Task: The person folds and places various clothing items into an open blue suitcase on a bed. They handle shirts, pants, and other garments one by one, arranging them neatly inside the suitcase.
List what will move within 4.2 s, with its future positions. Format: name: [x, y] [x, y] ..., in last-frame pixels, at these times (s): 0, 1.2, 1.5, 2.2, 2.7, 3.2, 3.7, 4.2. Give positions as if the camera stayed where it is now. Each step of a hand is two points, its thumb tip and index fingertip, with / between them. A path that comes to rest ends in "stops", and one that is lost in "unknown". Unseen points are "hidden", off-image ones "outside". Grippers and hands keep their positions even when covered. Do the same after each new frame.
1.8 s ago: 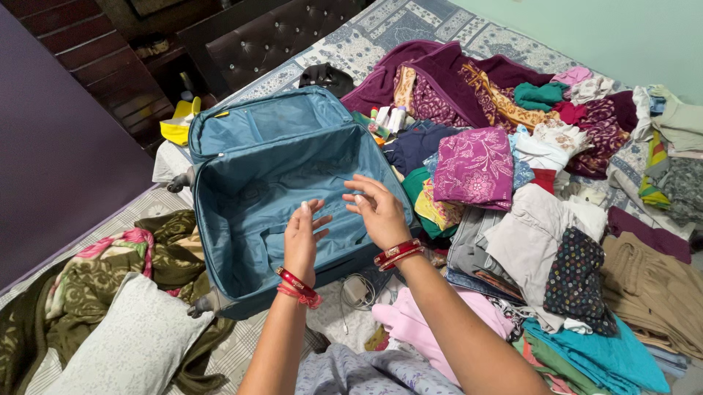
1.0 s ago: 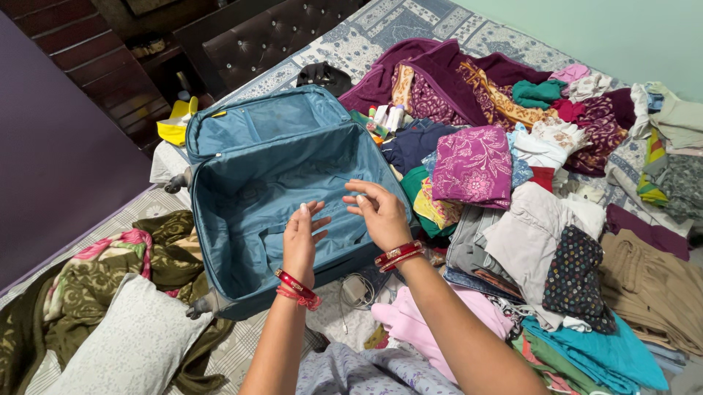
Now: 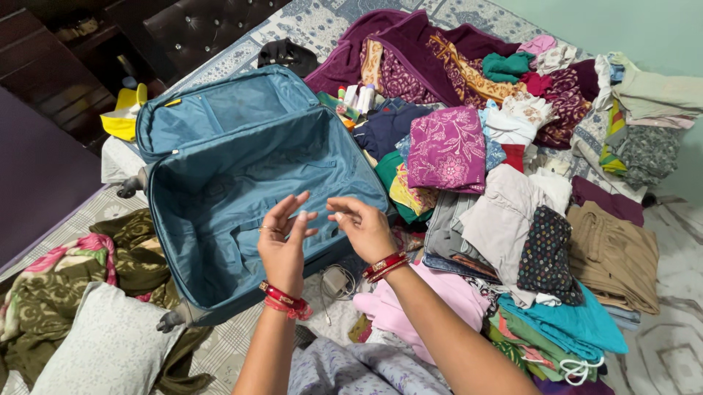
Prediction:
magenta floral folded garment: [447, 148] [447, 148] [447, 148] [447, 148] [444, 139] [415, 152] [274, 193] [213, 188]
left hand: [302, 214]/[294, 197] [281, 216]/[283, 207] [312, 216]/[313, 201] [355, 206]/[346, 192] [348, 219]/[338, 207] [324, 211]/[313, 200] [223, 209]/[214, 207] [180, 196]/[149, 196]
right hand: [339, 214]/[329, 200] [344, 225]/[340, 209] [380, 219]/[379, 205] [440, 174]/[435, 184] [457, 159]/[475, 160] [438, 134]/[437, 118] [311, 163]/[308, 160] [250, 170]/[250, 167]

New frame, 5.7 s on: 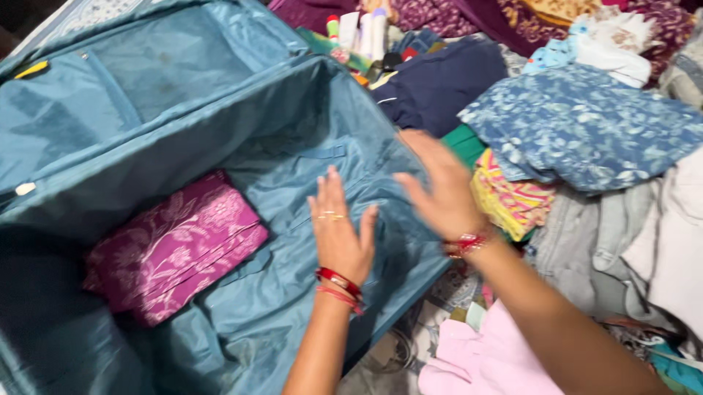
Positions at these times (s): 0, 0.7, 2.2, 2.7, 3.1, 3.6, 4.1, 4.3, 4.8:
blue leaf-print folded garment: [582, 126] [631, 110] [232, 301] [233, 331] [216, 339] [214, 329] [249, 307] stops
left hand: [373, 209]/[332, 174] [527, 206]/[485, 183] [165, 310]/[172, 315] [180, 353]/[152, 371] [257, 375]/[211, 302] [264, 377]/[224, 302] [348, 260]/[334, 227] [445, 208]/[439, 179] [518, 265]/[515, 247]
right hand: [402, 177]/[406, 139] [606, 156]/[604, 115] [263, 281]/[256, 274] [280, 307]/[283, 282] [271, 335]/[219, 285] [278, 343]/[226, 286] [407, 219]/[413, 180] [489, 175]/[503, 139] [544, 249]/[549, 218]

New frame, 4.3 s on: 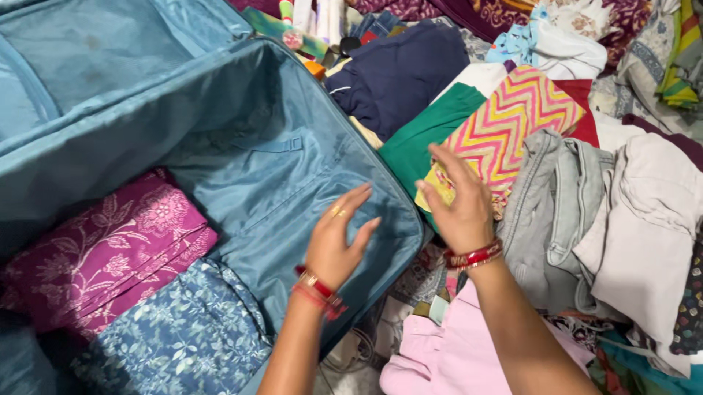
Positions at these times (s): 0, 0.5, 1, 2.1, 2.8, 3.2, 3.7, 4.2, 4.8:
light pink folded garment: [461, 353] [461, 353] [461, 353] [502, 354] outside [159, 343] [174, 343] [155, 360] [146, 373]
left hand: [376, 222]/[369, 191] [455, 274]/[451, 256] outside/[474, 363] outside outside outside/[96, 386] [127, 376]/[119, 374] outside/[151, 342] outside/[144, 360]
right hand: [421, 185]/[434, 147] [477, 259]/[481, 228] [559, 389]/[564, 374] [559, 381]/[545, 361] outside [210, 323]/[199, 314] [210, 335]/[215, 319] [213, 383]/[143, 341] [195, 385]/[156, 341]

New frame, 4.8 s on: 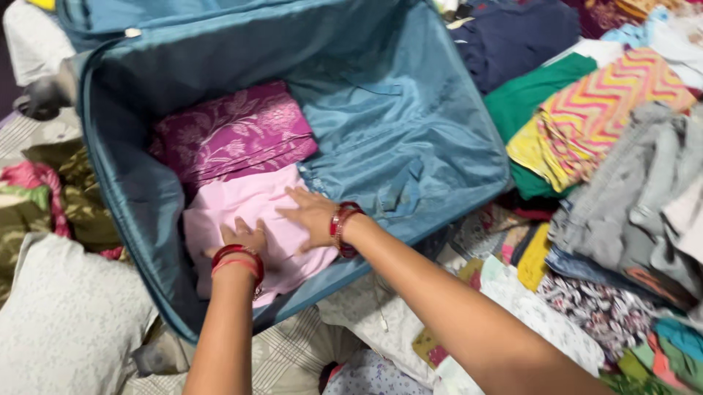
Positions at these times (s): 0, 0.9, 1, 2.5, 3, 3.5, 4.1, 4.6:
light pink folded garment: [258, 228] [242, 159] stops
white shirt with small blue flowers: [544, 324] [544, 324] [544, 324] [473, 290] [266, 206] [278, 223] [266, 228] [246, 226]
left hand: [282, 270]/[259, 216] [528, 354]/[524, 328] [530, 358]/[526, 332] [466, 333]/[461, 272] [261, 228]/[163, 188] [247, 250]/[247, 196] [290, 285]/[292, 212] [369, 253]/[360, 204]
right hand: [299, 248]/[274, 201] [574, 394]/[584, 356] outside/[583, 353] [551, 306]/[525, 261] [301, 207]/[290, 189] [298, 215]/[309, 177] [319, 244]/[300, 233] [447, 280]/[438, 268]

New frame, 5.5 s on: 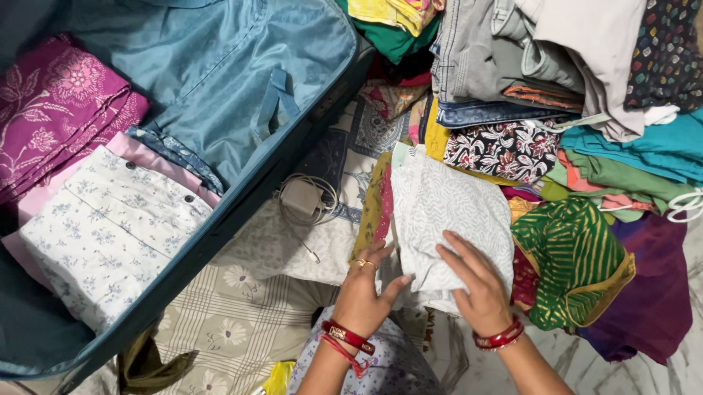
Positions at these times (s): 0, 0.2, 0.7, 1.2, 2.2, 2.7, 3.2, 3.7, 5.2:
white garment with grey wavy pattern: [453, 225] [456, 225] [458, 218] [461, 232] [188, 190] [34, 254] [113, 245] [114, 239] [114, 221]
left hand: [406, 279]/[390, 248] [410, 274]/[390, 251] [434, 271]/[423, 254] [409, 233]/[409, 225] [101, 274]/[91, 234] outside [68, 303]/[54, 234] [102, 284]/[90, 229] [110, 273]/[107, 221]
right hand: [460, 282]/[440, 245] [476, 266]/[457, 233] [460, 275]/[457, 235] [506, 293]/[496, 259] [266, 169]/[260, 98] [77, 168]/[80, 165] [152, 229]/[148, 198] [122, 211]/[100, 174] [103, 174]/[100, 146]

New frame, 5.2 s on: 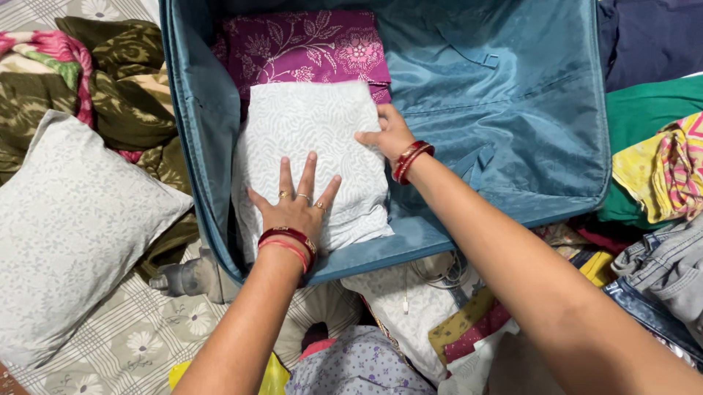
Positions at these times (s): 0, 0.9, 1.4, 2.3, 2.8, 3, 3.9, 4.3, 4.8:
white garment with grey wavy pattern: [313, 165] [309, 189] [309, 184] [290, 162] stops
taupe buttoned folded garment: [525, 368] [525, 368] [525, 368] [525, 368] [525, 368] [541, 389] [458, 267] [293, 133] [306, 174]
left hand: [308, 216]/[339, 176] [307, 213]/[346, 158] [316, 203]/[344, 158] [487, 268]/[505, 232] [524, 391]/[511, 346] [518, 390]/[497, 351] [415, 281]/[408, 222] [252, 156]/[233, 131] [257, 172]/[258, 108]
right hand: [353, 134]/[363, 110] [374, 242]/[394, 220] [361, 235]/[354, 196] outside/[555, 394] outside outside [593, 274]/[549, 260] [377, 95]/[347, 105] [320, 151]/[354, 128]

